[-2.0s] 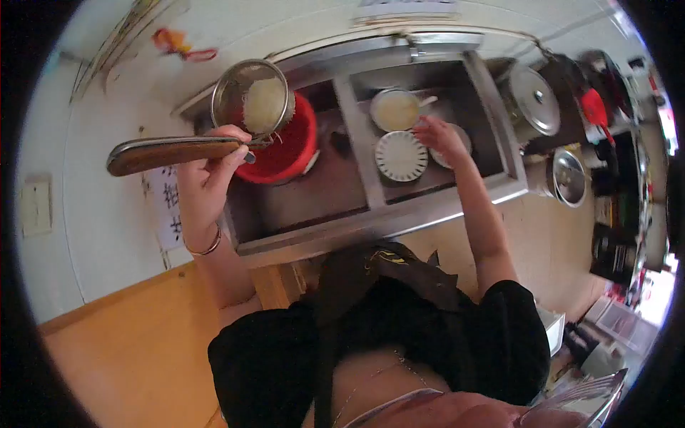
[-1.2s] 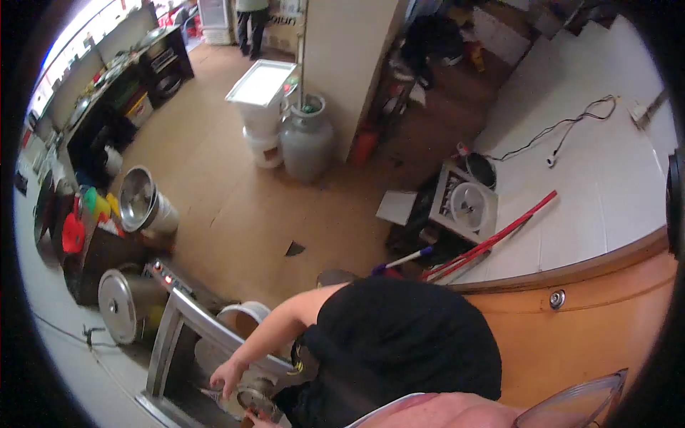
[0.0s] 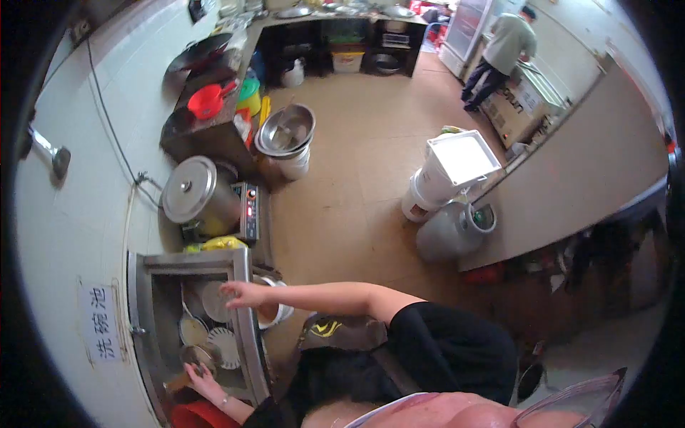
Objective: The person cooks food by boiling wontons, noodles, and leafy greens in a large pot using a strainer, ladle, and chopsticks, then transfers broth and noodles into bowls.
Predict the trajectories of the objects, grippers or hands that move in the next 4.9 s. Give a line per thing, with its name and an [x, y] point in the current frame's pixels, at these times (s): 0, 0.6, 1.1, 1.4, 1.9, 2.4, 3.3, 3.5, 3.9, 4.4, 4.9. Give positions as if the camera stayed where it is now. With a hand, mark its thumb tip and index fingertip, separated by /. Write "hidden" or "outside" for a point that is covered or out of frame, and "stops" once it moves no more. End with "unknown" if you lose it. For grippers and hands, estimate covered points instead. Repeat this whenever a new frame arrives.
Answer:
deep mesh noodle basket with wooden handle: [196, 362] [173, 270] [269, 100] [287, 101] [284, 74] outside [401, 1] stops
large shiny steel pot lid: [397, 11] [397, 11] [397, 11] [397, 11] [397, 11] [397, 11] [397, 11] [397, 11] [397, 11] [395, 7] outside
left hand: [187, 366]/[187, 362] [170, 228]/[170, 233] [268, 74]/[269, 75] [285, 69]/[286, 74] [297, 42]/[294, 48] outside outside outside outside outside outside
right hand: [229, 306]/[222, 288] [324, 149]/[325, 150] [397, 121]/[398, 126] [392, 66]/[392, 69] [421, 60]/[421, 62] [420, 39]/[421, 42] [420, 28]/[419, 28] [420, 27]/[419, 28] [421, 28]/[421, 30] [428, 33]/[427, 35] [406, 20]/[406, 21]

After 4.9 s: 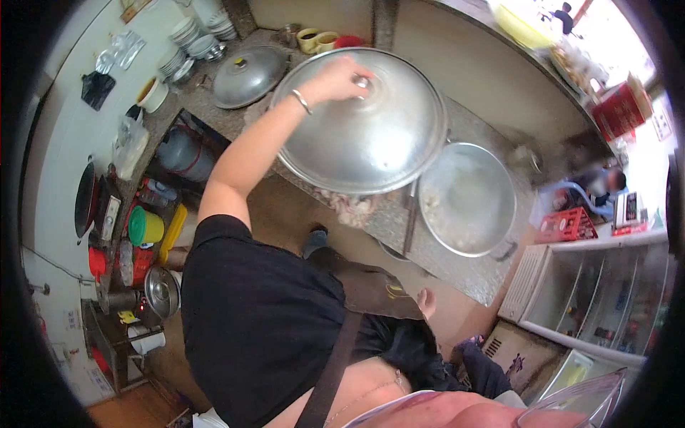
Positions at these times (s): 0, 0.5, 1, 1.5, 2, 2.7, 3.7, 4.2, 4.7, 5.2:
large shiny steel pot lid: [360, 116] [240, 76] [246, 72] stops
pair of long dark chopsticks: [410, 219] [410, 219] [416, 189] [408, 197] [470, 260] [501, 200] [509, 241] [492, 244] [523, 242] [506, 238]
mesh skimmer with orange handle: [407, 144] [407, 144] [407, 144] [407, 144] [405, 137] [416, 148] [443, 190] [446, 188] stops
bunch of pale cooked noodles: hidden hidden hidden hidden [470, 188] [470, 188] [475, 197] [470, 197] [481, 202] [470, 205]
left hand: [363, 91]/[369, 78] [235, 61]/[233, 56] [241, 59]/[237, 53] [298, 99]/[301, 91] [403, 171]/[398, 165] [398, 193]/[395, 184] [428, 192]/[426, 197] [427, 201]/[426, 198] [435, 190]/[433, 196] [428, 200]/[426, 197]
right hand: [423, 292]/[424, 290] [396, 241]/[407, 243] [395, 242]/[403, 243] [384, 271]/[386, 271] [503, 279]/[495, 278] [499, 198]/[499, 193] [520, 250]/[517, 247] [504, 246]/[500, 244] [535, 255]/[532, 252] [520, 250]/[517, 248]

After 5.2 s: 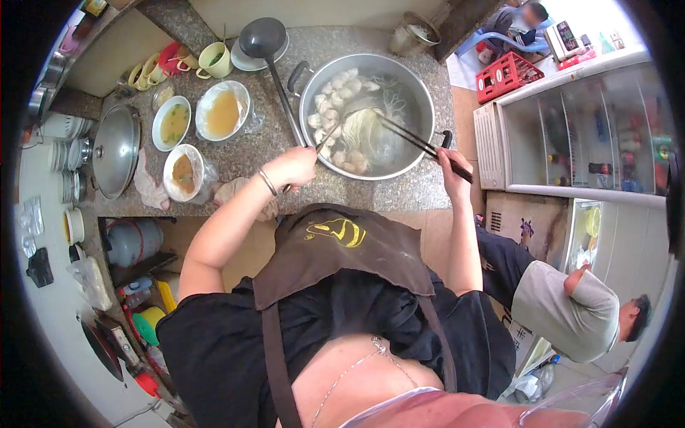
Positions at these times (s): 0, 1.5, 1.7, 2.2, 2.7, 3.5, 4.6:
pair of long dark chopsticks: [425, 146] [444, 156] [445, 159] [424, 164] [446, 130] hidden hidden
mesh skimmer with orange handle: [329, 137] [317, 165] [314, 163] [316, 153] [318, 153] hidden [268, 214]
bunch of pale cooked noodles: [364, 131] [365, 145] [358, 138] [351, 144] [356, 128] hidden [304, 139]
left hand: [305, 165]/[303, 161] [287, 180]/[290, 182] [288, 192]/[290, 192] [283, 175]/[280, 180] [284, 183]/[290, 181] [280, 197]/[284, 186] [278, 242]/[279, 236]
right hand: [447, 154]/[443, 151] [459, 160]/[457, 156] [445, 159]/[444, 155] [439, 171]/[436, 167] [441, 129]/[438, 125] [421, 181]/[422, 175] [404, 236]/[403, 224]

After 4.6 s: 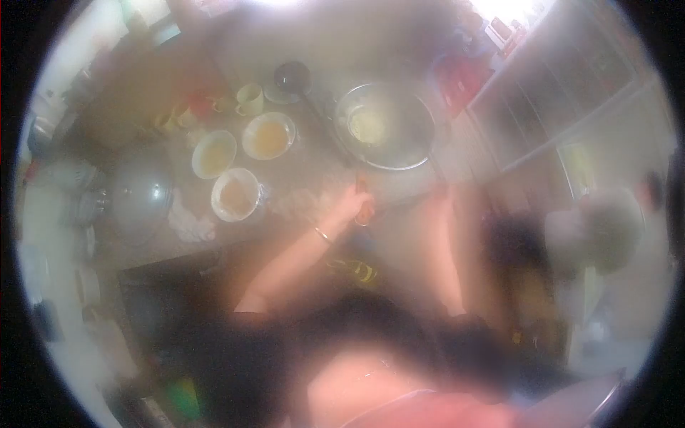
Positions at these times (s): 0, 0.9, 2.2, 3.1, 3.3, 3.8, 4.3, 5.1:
pair of long dark chopsticks: hidden [462, 149] [446, 137] [427, 127] [432, 132] [409, 105] [255, 131] [235, 136]
mesh skimmer with orange handle: [363, 166] [374, 156] [355, 158] [354, 153] [352, 159] [318, 164] [197, 185] [178, 186]
bunch of pale cooked noodles: [365, 125] [382, 123] [379, 121] [376, 122] [372, 121] [345, 120] [208, 150] [207, 158]
left hand: [370, 195]/[369, 193] [376, 188]/[376, 185] [350, 194]/[352, 194] [347, 191]/[351, 182] [347, 194]/[350, 185] [315, 202]/[320, 193] [217, 233]/[209, 213] [194, 235]/[183, 217]
right hand: [451, 185]/[446, 179] [485, 175]/[480, 169] [476, 173]/[472, 169] [469, 171]/[462, 167] [472, 170]/[467, 166] [455, 137]/[448, 132] [286, 118]/[281, 120] [246, 125]/[247, 128]

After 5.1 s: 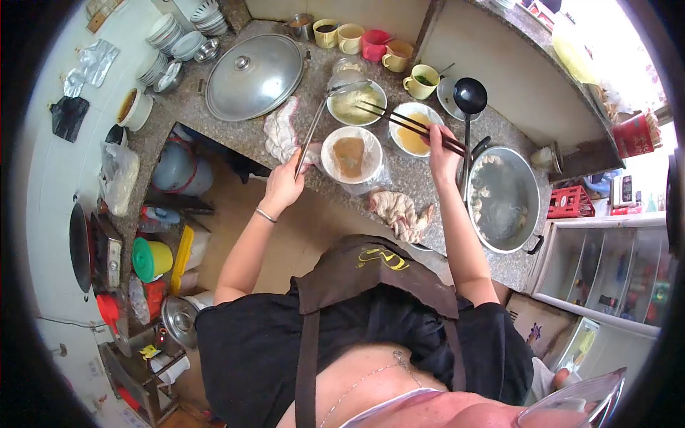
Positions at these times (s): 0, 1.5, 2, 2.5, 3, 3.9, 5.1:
pair of long dark chopsticks: [414, 125] [526, 202] [527, 245] [558, 238] [533, 252] [556, 242] [549, 218]
mesh skimmer with orange handle: [318, 116] [485, 171] [501, 203] [497, 199] [504, 201] [500, 200] [508, 180]
portion of white wontons: hidden [488, 179] [488, 179] [506, 186] [509, 192] [513, 203] [519, 178]
left hand: [299, 174]/[300, 148] [446, 236]/[450, 211] [485, 214]/[487, 204] [479, 208]/[480, 204] [489, 200]/[488, 197] [482, 198]/[480, 195] [490, 187]/[490, 180]
right hand: [434, 128]/[429, 127] [527, 203]/[527, 200] [539, 252]/[535, 249] [563, 246]/[563, 243] [549, 260]/[544, 258] [565, 251]/[564, 248] [556, 229]/[556, 225]

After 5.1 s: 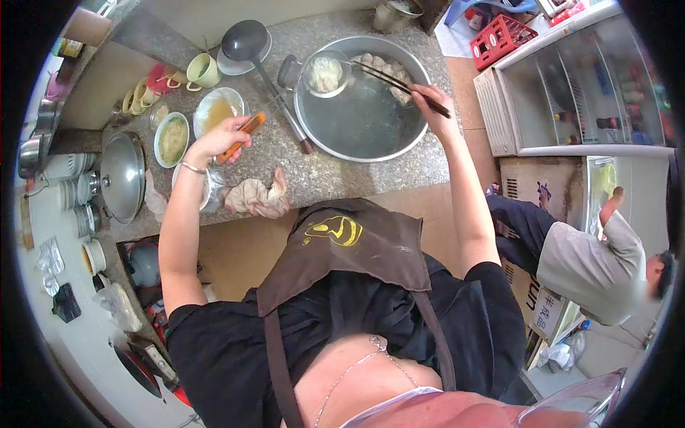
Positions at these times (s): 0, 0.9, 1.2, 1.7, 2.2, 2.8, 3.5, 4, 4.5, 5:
pair of long dark chopsticks: [404, 86] [468, 127] [446, 119] [431, 106] [406, 112] [279, 153] [274, 137] stops
mesh skimmer with orange handle: [281, 103] [313, 139] [304, 145] [286, 163] [235, 184] [127, 215] [211, 162] [414, 95] [420, 143] [366, 157]
portion of white wontons: [324, 75] [356, 94] [343, 88] [326, 90] [306, 101] [161, 147] [170, 139] stops
portion of white wontons: [392, 77] [392, 77] [392, 77] [392, 77] [392, 77] [392, 77] [392, 77] [363, 127] [347, 139] [301, 130]
left hand: [249, 139]/[261, 124] [275, 193]/[286, 176] [279, 205]/[285, 183] [276, 214]/[280, 194] [225, 227]/[234, 209] [139, 249]/[134, 232] [216, 242]/[214, 225] [262, 218]/[264, 211] [275, 233]/[274, 226] [274, 238]/[271, 230]
right hand: [418, 95]/[416, 88] [512, 156]/[503, 148] [488, 143]/[480, 138] [475, 136]/[466, 130] [428, 161]/[421, 145] [292, 213]/[290, 200] [211, 213]/[213, 203] [444, 122]/[447, 112] [439, 154]/[446, 161] [392, 167]/[379, 172]

